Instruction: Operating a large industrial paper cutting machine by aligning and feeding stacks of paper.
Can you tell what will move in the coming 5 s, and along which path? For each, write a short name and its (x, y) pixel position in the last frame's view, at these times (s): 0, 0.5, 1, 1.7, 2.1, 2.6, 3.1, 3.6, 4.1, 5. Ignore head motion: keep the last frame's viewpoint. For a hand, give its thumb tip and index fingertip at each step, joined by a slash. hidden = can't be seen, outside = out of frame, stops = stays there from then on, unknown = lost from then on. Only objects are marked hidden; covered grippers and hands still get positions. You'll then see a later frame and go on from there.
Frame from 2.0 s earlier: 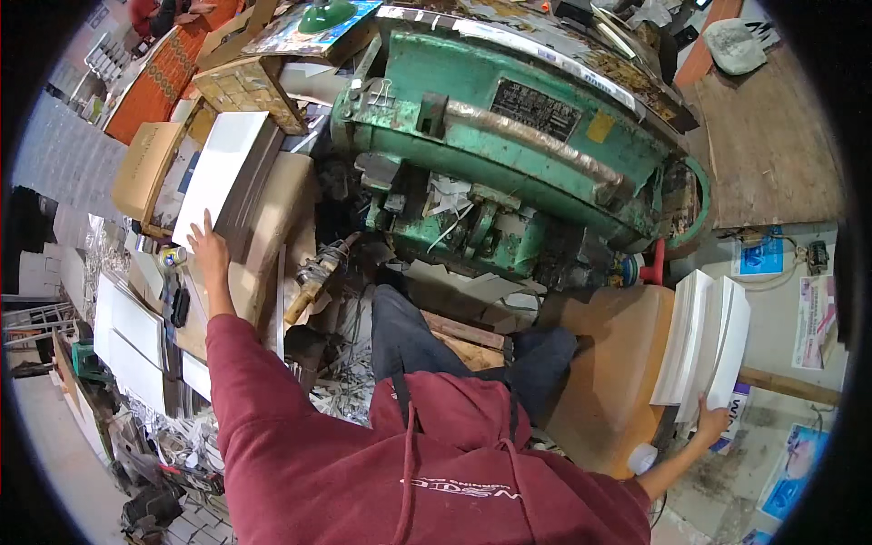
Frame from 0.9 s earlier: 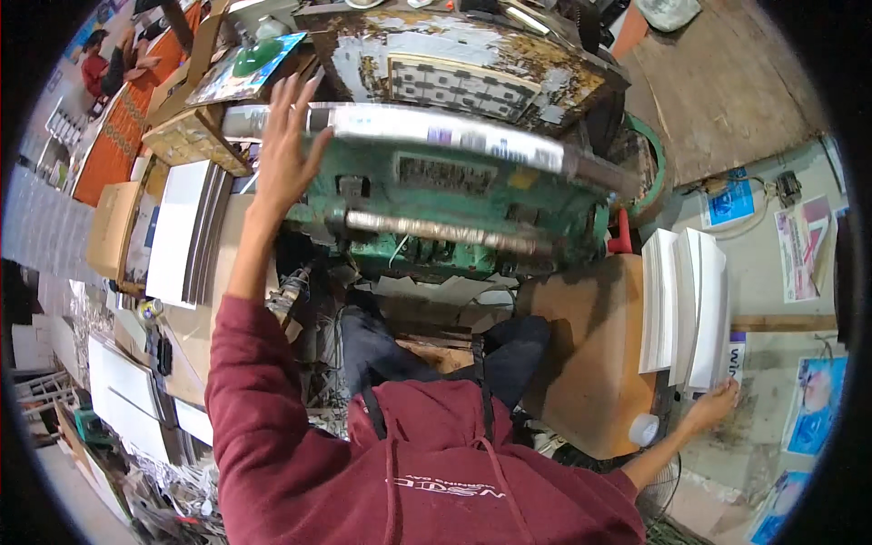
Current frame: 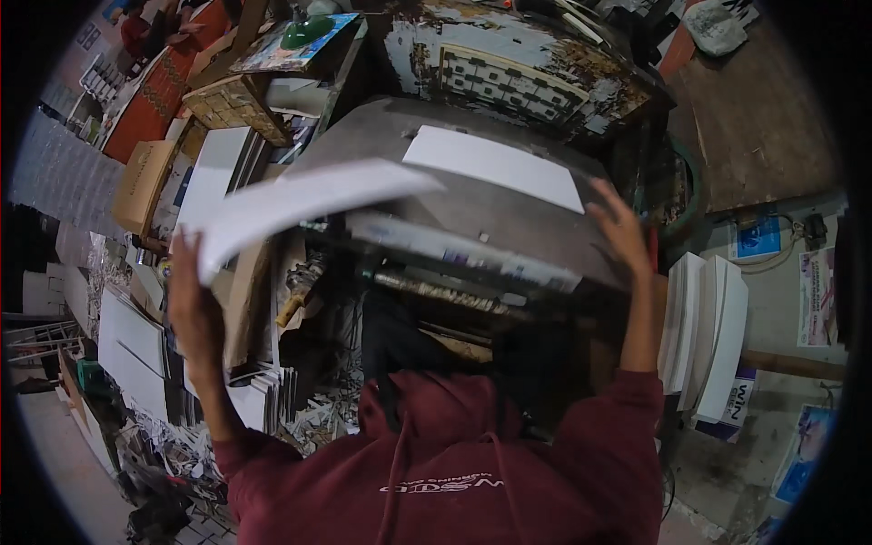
white paper sheet: (307, 195) (200, 187) (205, 194) (205, 194) (205, 194) (205, 194) hidden hidden hidden hidden
white paper sheet: (496, 165) hidden hidden hidden (479, 226) (246, 182) (194, 187) (206, 192) stops
white paper sheet: (729, 341) (729, 314) (726, 330) (735, 343) (575, 210) (494, 163) hidden hidden hidden (458, 285)
white paper sheet: hidden hidden hidden hidden (725, 339) (725, 339) (726, 325) (727, 336) (725, 333) (486, 184)
left hand: (198, 283)/(203, 231) (202, 246)/(188, 227) (260, 213)/(236, 190) (459, 107)/(455, 55) (443, 266)/(427, 206) (185, 276)/(186, 228) (198, 240)/(186, 220) (262, 210)/(239, 192) (371, 157)/(365, 118) (356, 308)/(390, 277)
right hand: (589, 216)/(592, 190) (712, 358)/(732, 365) (696, 403)/(706, 408) (742, 403)/(748, 397) (663, 284)/(655, 275) (598, 211)/(629, 182) (707, 384)/(725, 396) (707, 401)/(707, 409) (701, 399)/(703, 405) (571, 219)/(569, 214)

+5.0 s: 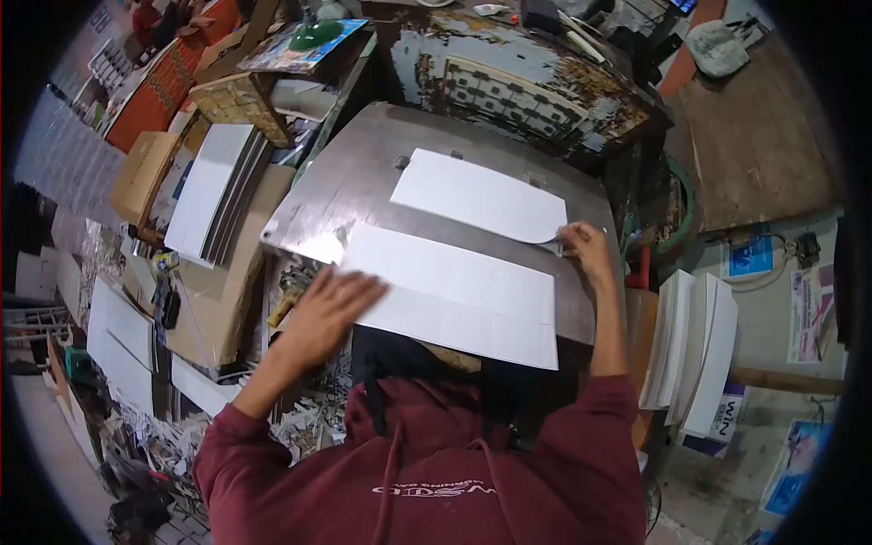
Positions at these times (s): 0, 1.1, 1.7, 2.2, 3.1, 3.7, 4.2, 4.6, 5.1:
white paper sheet: (450, 293) (207, 188) (207, 188) (207, 188) hidden hidden hidden hidden hidden
white paper sheet: (481, 195) hidden hidden (498, 203) (195, 193) (201, 186) stops
white paper sheet: (717, 357) (714, 347) (719, 351) (637, 210) hidden hidden hidden (491, 160) (426, 281)
white paper sheet: hidden hidden hidden (713, 358) (713, 358) (709, 346) (716, 347) (731, 310) (479, 204)
left hand: (348, 312)/(383, 283) (248, 206)/(225, 184) (398, 153)/(400, 103) (443, 237)/(432, 189) (187, 254)/(180, 230) (205, 236)/(166, 237) (310, 169)/(290, 134) (430, 144)/(418, 106) (320, 313)/(330, 282)
right hand: (564, 231)/(563, 226) (684, 408)/(698, 413) (708, 413)/(705, 419) (690, 317)/(690, 302) (689, 307)/(713, 306) (685, 410)/(693, 415) (695, 416)/(695, 418) (739, 379)/(742, 369) (559, 254)/(553, 246)

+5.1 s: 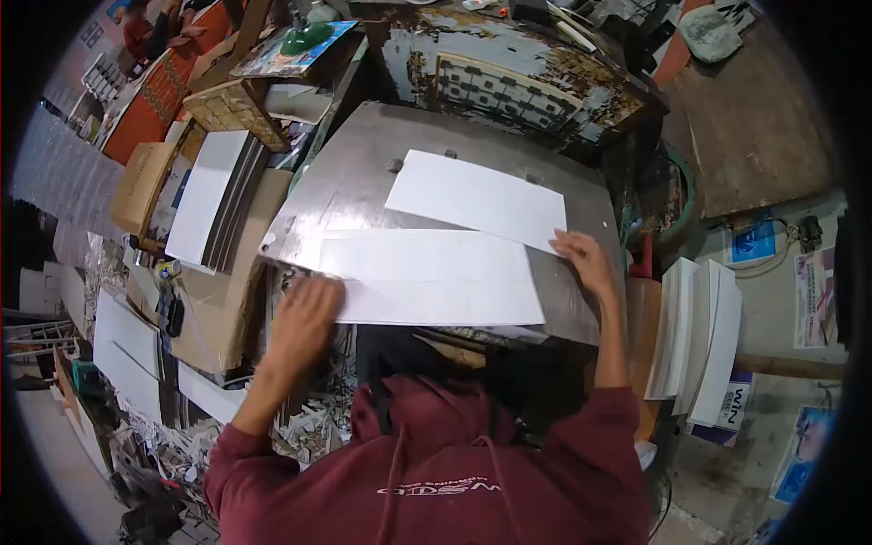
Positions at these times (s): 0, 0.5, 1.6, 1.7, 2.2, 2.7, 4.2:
white paper sheet: (429, 277) (198, 183) (205, 195) (205, 195) (205, 195) (205, 195) hidden
white paper sheet: (480, 199) hidden hidden hidden (492, 177) (422, 286) (196, 195)
white paper sheet: (722, 343) (722, 343) (722, 337) (723, 339) (711, 269) (482, 187) hidden
left hand: (324, 313)/(334, 281) (180, 260)/(176, 225) (284, 196)/(268, 172) (313, 176)/(301, 146) (455, 191)/(434, 154) (313, 312)/(333, 270) (203, 241)/(201, 223)
right hand: (562, 246)/(556, 239) (667, 237)/(675, 218) (703, 408)/(705, 408) (702, 411)/(704, 410) (736, 350)/(736, 338) (566, 225)/(566, 212) (700, 402)/(702, 403)

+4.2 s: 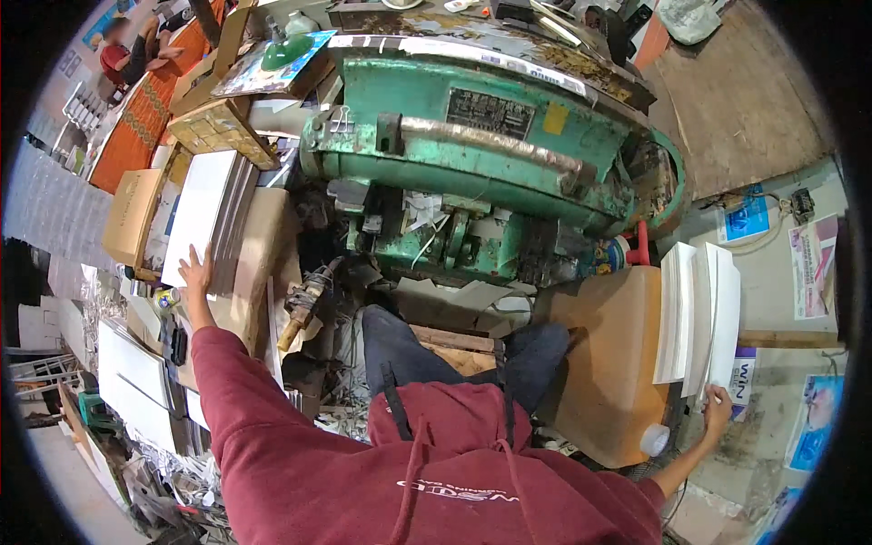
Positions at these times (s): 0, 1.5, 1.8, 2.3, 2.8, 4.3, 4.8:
white paper sheet: hidden (189, 215) (195, 217) (207, 212) (207, 223) hidden hidden
white paper sheet: (723, 320) hidden hidden hidden hidden (199, 219) (206, 220)
left hand: (208, 261)/(204, 243) (198, 263)/(185, 244) (215, 259)/(194, 247) (220, 255)/(180, 249) (359, 145)/(344, 106) (211, 260)/(193, 250) (243, 230)/(221, 216)
right hand: (710, 388)/(712, 390) (631, 196)/(637, 172) (694, 290)/(705, 274) (707, 397)/(714, 402) (715, 395)/(714, 397) (687, 260)/(693, 243) (701, 394)/(713, 398)

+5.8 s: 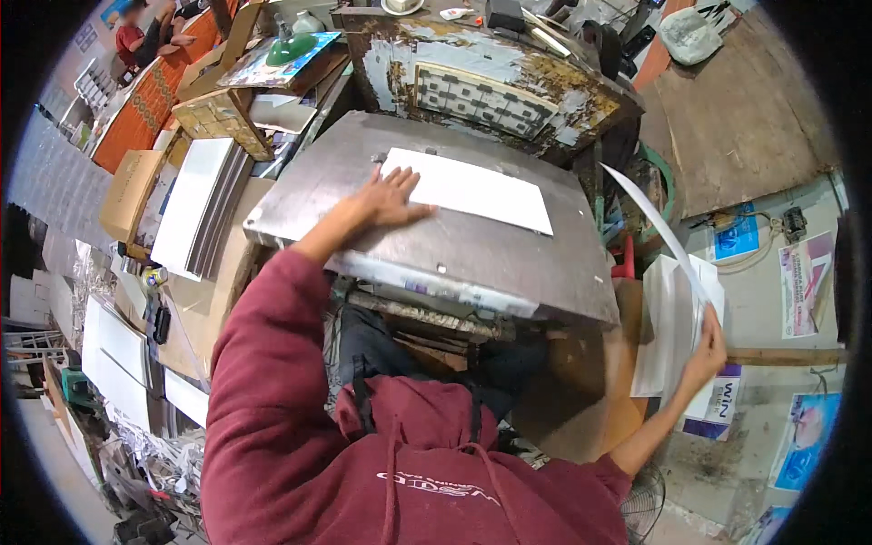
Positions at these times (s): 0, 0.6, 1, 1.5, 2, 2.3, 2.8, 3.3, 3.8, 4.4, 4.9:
white paper sheet: (467, 189) (291, 209) (178, 198) (189, 200) stops
white paper sheet: (670, 238) (494, 173) (563, 135) (559, 350) (563, 263) (535, 146) (462, 206) (464, 146) hidden hidden hidden
white paper sheet: (700, 334) (700, 334) (700, 334) (700, 334) (700, 334) (700, 334) (700, 334) (700, 334) (706, 331) (710, 335) (725, 326)
left hand: (433, 213)/(415, 170) (203, 285)/(210, 237) (194, 248)/(163, 233) (202, 240)/(167, 233) (420, 270)/(434, 218) (373, 143)/(394, 125) (373, 252)/(352, 216) (350, 231)/(344, 204) (414, 235)/(418, 215) (428, 245)/(431, 225) (444, 130)/(439, 101)
right hand: (708, 320)/(707, 308) (605, 210)/(595, 210) (675, 241)/(670, 224) (658, 332)/(657, 329) (676, 257)/(669, 249) (689, 250)/(685, 226) (553, 266)/(555, 254) (645, 254)/(662, 236) (682, 404)/(693, 404) (694, 405)/(695, 404) (737, 386)/(740, 380)

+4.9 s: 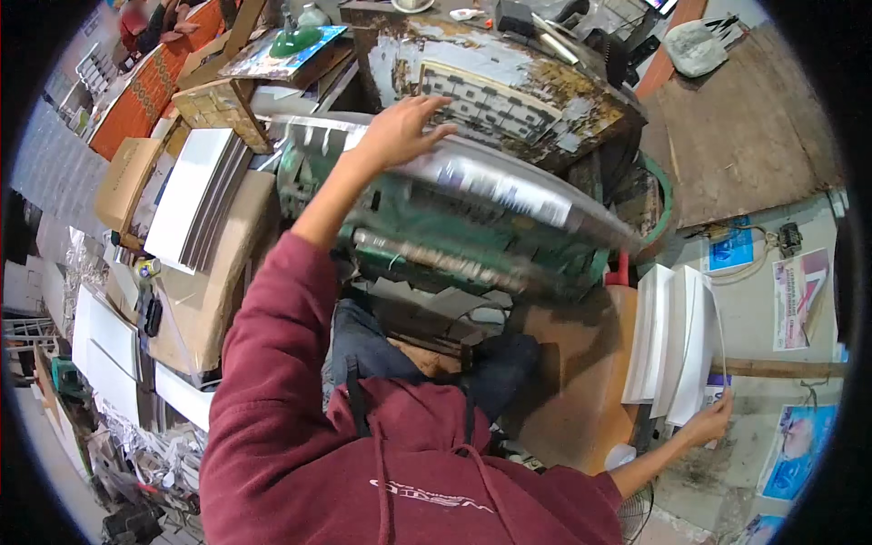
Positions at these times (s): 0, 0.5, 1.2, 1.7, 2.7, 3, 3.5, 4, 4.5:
white paper sheet: hidden (453, 300) (178, 190) (183, 192) (183, 196) (183, 196) (183, 196) hidden hidden
white paper sheet: (713, 334) (476, 225) hidden hidden (477, 169) (457, 261) (204, 174) (184, 192) (178, 194)
white paper sheet: hidden (696, 343) (696, 343) (692, 335) (706, 307) (524, 229) (469, 164) hidden hidden
white paper sheet: hidden hidden hidden hidden hidden (696, 344) (696, 344) (696, 326) (693, 340)
left hand: (446, 133)/(442, 103) (374, 324)/(390, 279) (186, 251)/(161, 222) (184, 235)/(153, 237) (431, 163)/(421, 121) (413, 298)/(409, 240) (161, 252)/(171, 205) (198, 243)/(170, 238) (181, 236)/(164, 241)
right hand: (724, 392)/(726, 386) (568, 274)/(564, 269) (634, 230)/(634, 213) (667, 403)/(683, 404) (717, 378)/(720, 370) (603, 293)/(600, 280) (567, 203)/(571, 183) (676, 362)/(694, 369) (669, 409)/(676, 415)

